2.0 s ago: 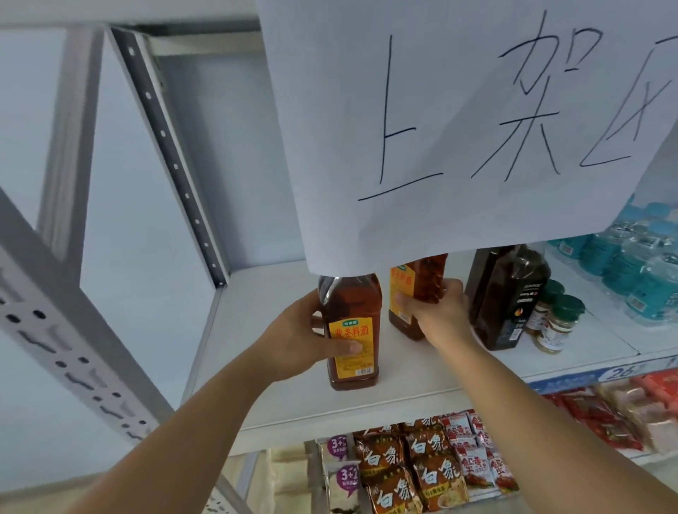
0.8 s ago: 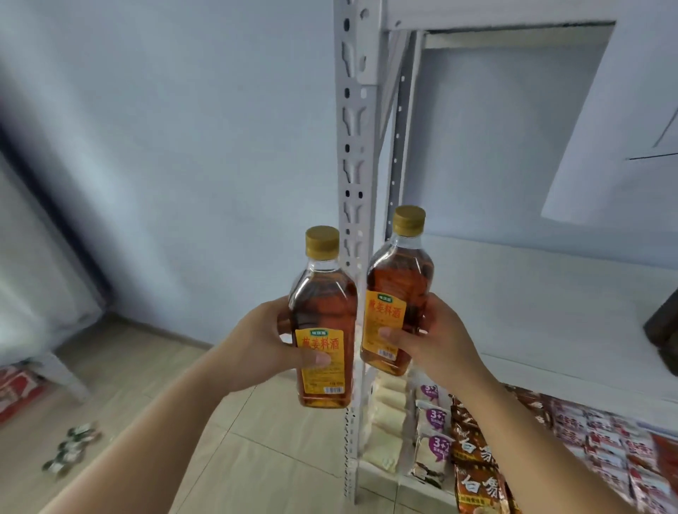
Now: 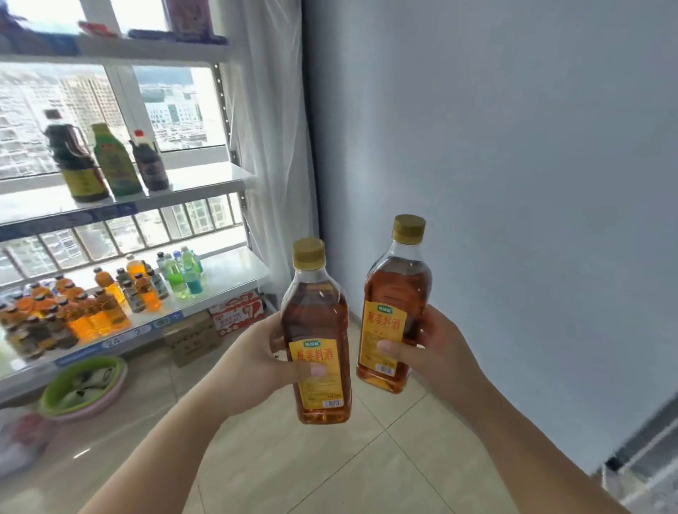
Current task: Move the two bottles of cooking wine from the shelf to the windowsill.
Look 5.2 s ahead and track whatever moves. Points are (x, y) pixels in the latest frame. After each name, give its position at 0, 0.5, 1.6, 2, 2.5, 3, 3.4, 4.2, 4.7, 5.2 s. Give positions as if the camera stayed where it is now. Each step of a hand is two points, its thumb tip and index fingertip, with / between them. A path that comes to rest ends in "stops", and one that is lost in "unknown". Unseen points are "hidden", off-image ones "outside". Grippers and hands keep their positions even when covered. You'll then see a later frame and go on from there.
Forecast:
amber cooking wine bottle with yellow label: (316, 337) (211, 236) (148, 165) (158, 152) (158, 146) (154, 148) (156, 146) (172, 139) stops
amber cooking wine bottle with yellow label: (393, 309) (242, 182) (150, 119) (167, 107) (169, 109) (158, 112) stops
left hand: (324, 371)/(321, 329) (227, 278)/(218, 260) (160, 198)/(156, 185) (164, 182)/(160, 169) (164, 176)/(159, 164) (160, 176)/(155, 166) (162, 175)/(158, 165) (180, 160)/(176, 149) (177, 158)/(172, 150) (173, 160)/(165, 149)
right hand: (376, 342)/(387, 317) (263, 274)/(267, 257) (192, 189)/(194, 178) (190, 171)/(195, 162) (182, 163)/(183, 155) (173, 162)/(173, 153) (174, 163)/(181, 152) (184, 173)/(183, 164) stops

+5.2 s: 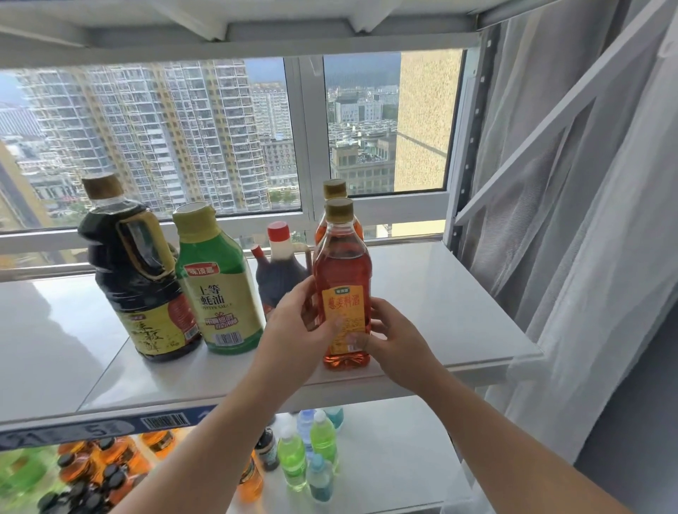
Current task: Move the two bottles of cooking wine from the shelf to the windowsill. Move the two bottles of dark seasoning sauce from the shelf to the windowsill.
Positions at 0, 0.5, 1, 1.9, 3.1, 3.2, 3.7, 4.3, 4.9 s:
amber cooking wine bottle with yellow label: (343, 288) (344, 282) (346, 280) (333, 301) hidden hidden hidden hidden hidden
left hand: (340, 314)/(328, 276) (337, 308)/(330, 276) (330, 315)/(323, 284) (325, 463)/(333, 459) unknown
right hand: (349, 333)/(352, 303) (349, 328)/(355, 297) (348, 329)/(360, 300) (382, 478)/(397, 451) unknown

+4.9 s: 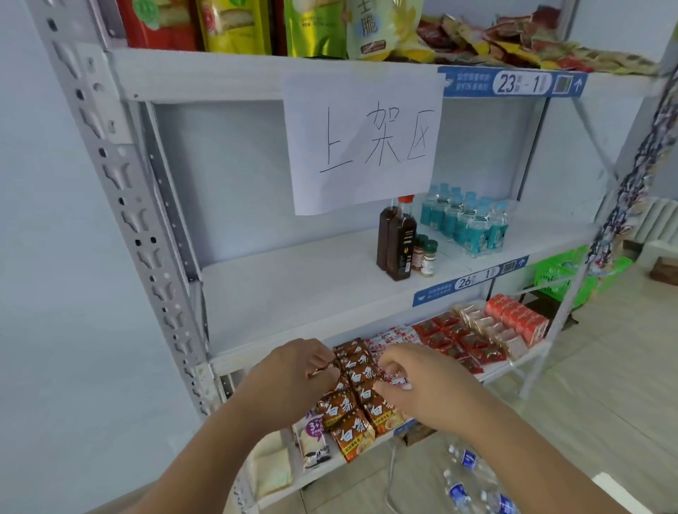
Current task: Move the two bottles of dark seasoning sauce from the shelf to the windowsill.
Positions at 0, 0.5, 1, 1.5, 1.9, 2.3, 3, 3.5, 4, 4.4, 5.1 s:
dark sauce bottle with red cap and black label: (402, 241) (402, 241) (402, 241) (402, 241) (403, 242) (394, 245) (369, 257) (325, 304) (162, 505) outside hidden
dark sauce bottle with red cap and black label: (386, 234) (386, 234) (386, 234) (386, 234) (386, 234) (386, 234) (390, 234) (354, 268) (230, 391) outside hidden
left hand: (337, 364)/(334, 355) (359, 288)/(355, 288) (395, 236)/(386, 232) (413, 206)/(403, 207) (416, 234)/(400, 217) (409, 240)/(392, 226) (383, 243)/(365, 231) (344, 290)/(320, 274) (179, 479)/(138, 451) outside unknown
right hand: (374, 381)/(374, 360) (390, 294)/(388, 284) (423, 229)/(418, 223) (432, 210)/(428, 205) (424, 211)/(419, 208) (406, 221)/(402, 205) (387, 233)/(383, 220) (353, 264)/(343, 248) (227, 405)/(200, 366) outside unknown

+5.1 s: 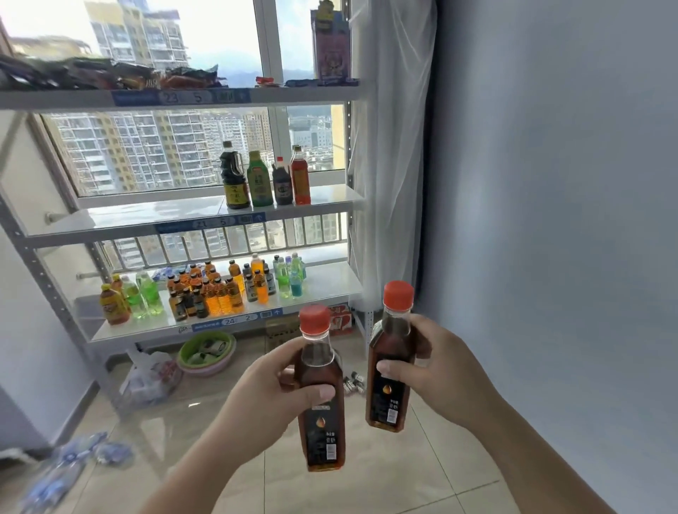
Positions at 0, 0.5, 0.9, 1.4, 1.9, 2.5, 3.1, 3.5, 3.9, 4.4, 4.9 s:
dark sauce bottle with red cap and black label: (320, 393) (330, 291) (320, 256) (304, 220) (309, 200) (313, 186) (303, 185) (303, 185) (309, 181) (317, 177) (318, 172)
dark sauce bottle with red cap and black label: (391, 361) (381, 263) (361, 235) (331, 200) (334, 179) (328, 171) (316, 170) (315, 170) (312, 158) stops
left hand: (328, 392)/(324, 347) (335, 288)/(326, 261) (323, 256)/(319, 237) (308, 222)/(306, 209) (311, 204)/(311, 190) (316, 188)/(313, 177) (305, 189)/(303, 178) (305, 189)/(304, 178) (311, 185)/(309, 174) (320, 176)/(317, 166) (318, 171)/(315, 159)
right hand: (379, 368)/(387, 322) (372, 272)/(377, 244) (356, 244)/(361, 221) (328, 208)/(333, 193) (332, 182)/(334, 171) (326, 174)/(326, 164) (314, 171)/(313, 163) (316, 172)/(315, 161) (321, 174)/(320, 174) (319, 193)/(319, 186) (319, 185)/(319, 181)

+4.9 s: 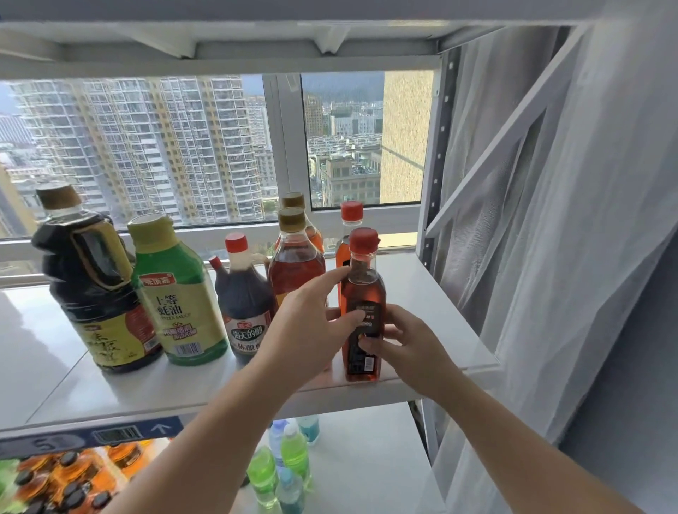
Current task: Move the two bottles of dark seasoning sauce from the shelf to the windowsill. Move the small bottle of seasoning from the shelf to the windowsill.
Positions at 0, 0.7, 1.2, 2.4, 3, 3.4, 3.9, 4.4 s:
dark sauce bottle with red cap and black label: (362, 309) (354, 293) (354, 293) (353, 297) (353, 297) (353, 297) hidden hidden
left hand: (361, 307)/(354, 258) (334, 326)/(339, 319) (334, 333)/(336, 327) (328, 421)/(330, 417) outside outside unknown
right hand: (362, 336)/(362, 311) (355, 322)/(358, 294) (355, 319)/(358, 293) (416, 398)/(411, 385) outside outside unknown

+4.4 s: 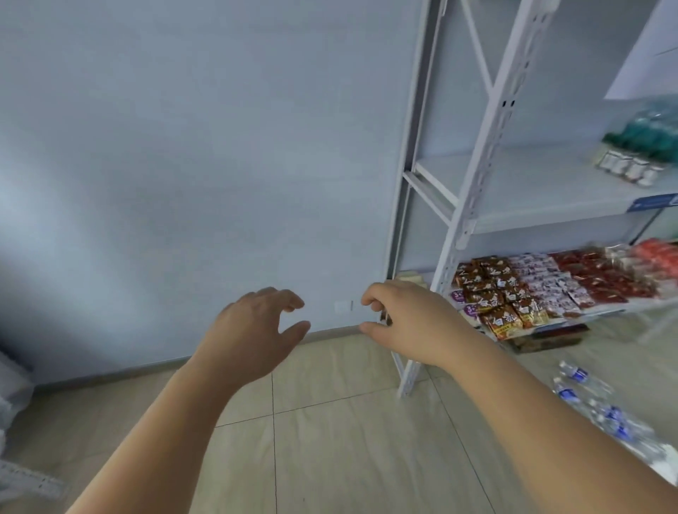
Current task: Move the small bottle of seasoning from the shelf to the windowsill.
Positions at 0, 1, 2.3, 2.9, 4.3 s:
small seasoning jar with green cap: (650, 174) (650, 174) (650, 174) (650, 174) (635, 163)
left hand: (306, 316)/(302, 300) (476, 233)/(469, 225) (643, 178)/(630, 177) (666, 163)/(651, 165) (657, 154)/(638, 153)
right hand: (360, 321)/(361, 300) (516, 237)/(513, 227) (667, 190)/(663, 186) outside (649, 165)/(646, 155)

